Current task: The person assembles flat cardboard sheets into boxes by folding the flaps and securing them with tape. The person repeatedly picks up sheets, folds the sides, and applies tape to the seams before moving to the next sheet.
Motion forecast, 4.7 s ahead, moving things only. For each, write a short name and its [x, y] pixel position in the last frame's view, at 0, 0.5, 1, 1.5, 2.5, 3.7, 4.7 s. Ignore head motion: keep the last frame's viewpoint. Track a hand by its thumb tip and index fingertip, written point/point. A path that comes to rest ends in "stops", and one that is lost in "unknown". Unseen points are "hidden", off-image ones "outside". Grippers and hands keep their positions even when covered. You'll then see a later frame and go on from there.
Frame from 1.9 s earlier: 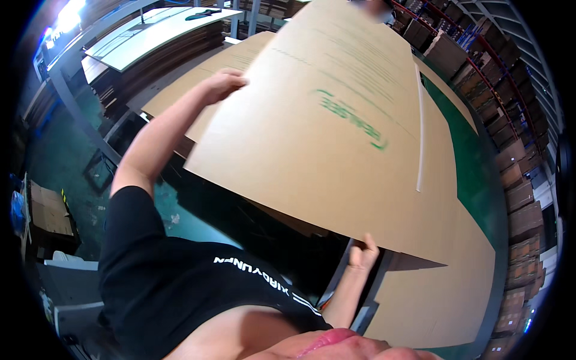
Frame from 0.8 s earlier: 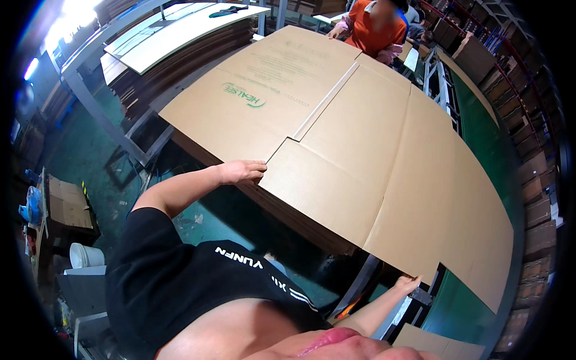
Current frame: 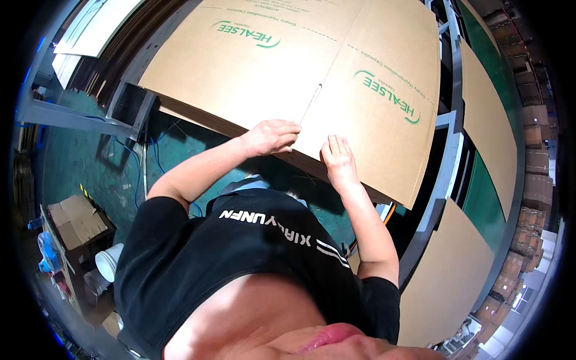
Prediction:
printed cardboard box sheet: [315, 67] [306, 64] [303, 58] [309, 50] [313, 48] [333, 63] [350, 68]
printed cardboard box sheet: [443, 274] [443, 274] [443, 274] [443, 274] [443, 274] [443, 274] [458, 220]
left hand: [290, 148]/[294, 137] [284, 149]/[293, 126] [292, 148]/[307, 124] [291, 150]/[304, 127] [299, 155]/[308, 140] [264, 129]/[281, 115] [286, 128]/[294, 118]
right hand: [330, 153]/[328, 142] [331, 167]/[321, 150] [334, 171]/[320, 147] [323, 168]/[318, 146] [428, 130]/[425, 135] [424, 250]/[428, 254] [404, 256]/[404, 255]

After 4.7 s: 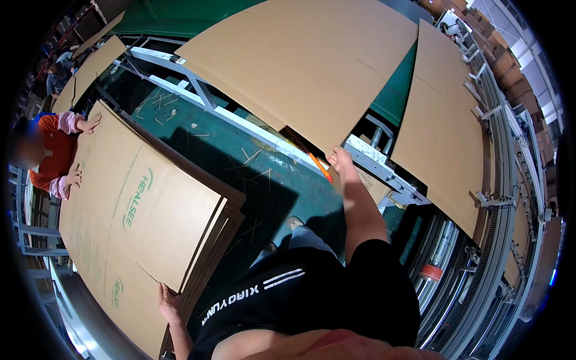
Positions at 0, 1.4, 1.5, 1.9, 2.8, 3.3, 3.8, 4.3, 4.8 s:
printed cardboard box sheet: [131, 216] [121, 288] [121, 288] [121, 288] [121, 288] hidden hidden hidden hidden
printed cardboard box sheet: [306, 58] [239, 65] [238, 65] [247, 48] [211, 77] [116, 221] [127, 230] [145, 212] [124, 267]
left hand: [170, 291]/[163, 284] [172, 130]/[173, 114] [153, 141]/[157, 125] [147, 15]/[138, 11] [154, 148]/[149, 149] [121, 340]/[119, 333] [189, 301]/[174, 289] [188, 304]/[178, 297] [181, 297]/[173, 293]
right hand: [332, 145]/[332, 143] [302, 182]/[298, 151] [313, 166]/[329, 123] [303, 11]/[318, 25] [300, 70]/[293, 70] [201, 284]/[192, 278] [204, 300]/[207, 297] [296, 95]/[292, 92] [159, 247]/[141, 247]

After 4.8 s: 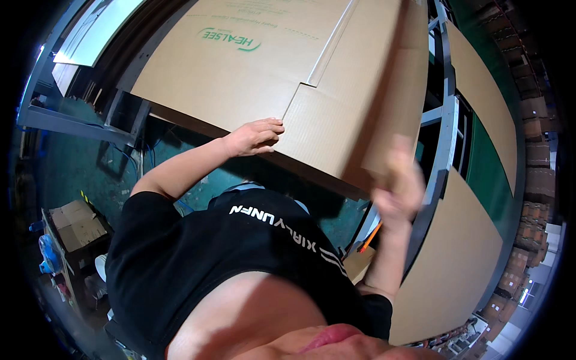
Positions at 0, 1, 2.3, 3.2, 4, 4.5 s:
printed cardboard box sheet: [301, 72] [300, 73] [312, 43] [340, 76] [343, 75] [393, 93]
printed cardboard box sheet: hidden [465, 254] [465, 254] [465, 254] [476, 221] [517, 250]
left hand: [271, 150]/[276, 140] [267, 151]/[276, 128] [280, 157]/[287, 146] [268, 147]/[277, 129] [252, 133]/[262, 115] [373, 133]/[393, 117]
right hand: [391, 175]/[396, 157] [405, 127]/[420, 136] [337, 124]/[349, 113] [360, 160]/[370, 148] [409, 260]/[419, 256] [461, 210]/[464, 207]

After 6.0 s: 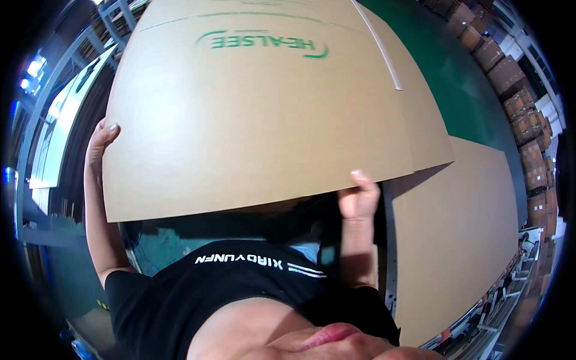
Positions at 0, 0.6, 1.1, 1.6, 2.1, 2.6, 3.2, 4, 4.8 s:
printed cardboard box sheet: [288, 94] [140, 138] [191, 124] [108, 139] [123, 125] [165, 121] [180, 114] [184, 111] [186, 110]
left hand: [115, 129]/[127, 116] [167, 203]/[164, 180] [171, 206]/[174, 190] [174, 200]/[174, 188] [176, 202]/[175, 176] [169, 202]/[173, 182] [175, 220]/[185, 222] [186, 225]/[193, 229] [186, 239]/[197, 238]
right hand: [353, 172]/[356, 155] [203, 240]/[201, 233] [422, 170]/[418, 166] [218, 175]/[194, 155] [209, 197]/[200, 178] [321, 99]/[320, 106] [322, 98]/[323, 111] [319, 99]/[321, 112] [316, 96]/[329, 111]

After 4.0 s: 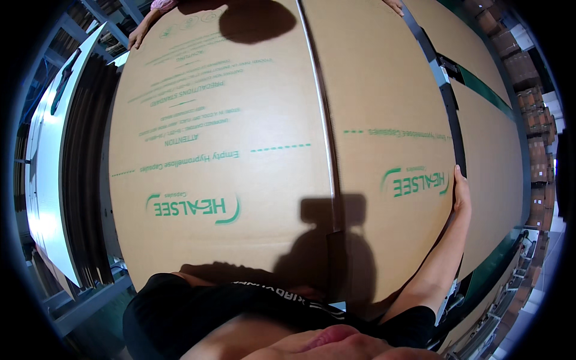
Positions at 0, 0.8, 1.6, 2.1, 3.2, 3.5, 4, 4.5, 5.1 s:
printed cardboard box sheet: [284, 148] [290, 150] [301, 199] [386, 238] [445, 239] [445, 239] [445, 239] [445, 239] hidden
printed cardboard box sheet: hidden hidden [492, 277] [492, 277] [511, 241] [515, 263] [506, 198] [522, 219] [462, 327]
left hand: [307, 293]/[320, 296] [313, 307]/[324, 302] [332, 301]/[338, 280] [316, 296]/[324, 278] [415, 275]/[431, 262] [456, 241]/[451, 233] [464, 215]/[461, 208] [504, 225]/[489, 198] [175, 349]/[161, 325]
right hand: [457, 164]/[447, 168] [461, 167]/[459, 174] [449, 156]/[445, 162] [454, 218]/[460, 210] [457, 266]/[462, 256] unknown

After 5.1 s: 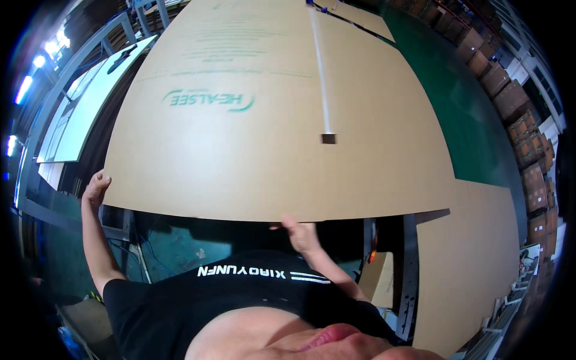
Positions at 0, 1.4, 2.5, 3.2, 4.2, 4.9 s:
printed cardboard box sheet: [288, 117] [264, 105] [195, 101] [201, 104] [177, 106] [182, 125]
left hand: [109, 179]/[114, 170] [217, 192]/[220, 184] [220, 191]/[215, 173] [224, 194]/[225, 168] [222, 194]/[225, 181] [236, 200]/[237, 189]
right hand: [285, 215]/[281, 209] [446, 155]/[449, 152] [226, 188]/[219, 177] [307, 158]/[317, 145] [232, 167]/[216, 157] [251, 174]/[261, 163]

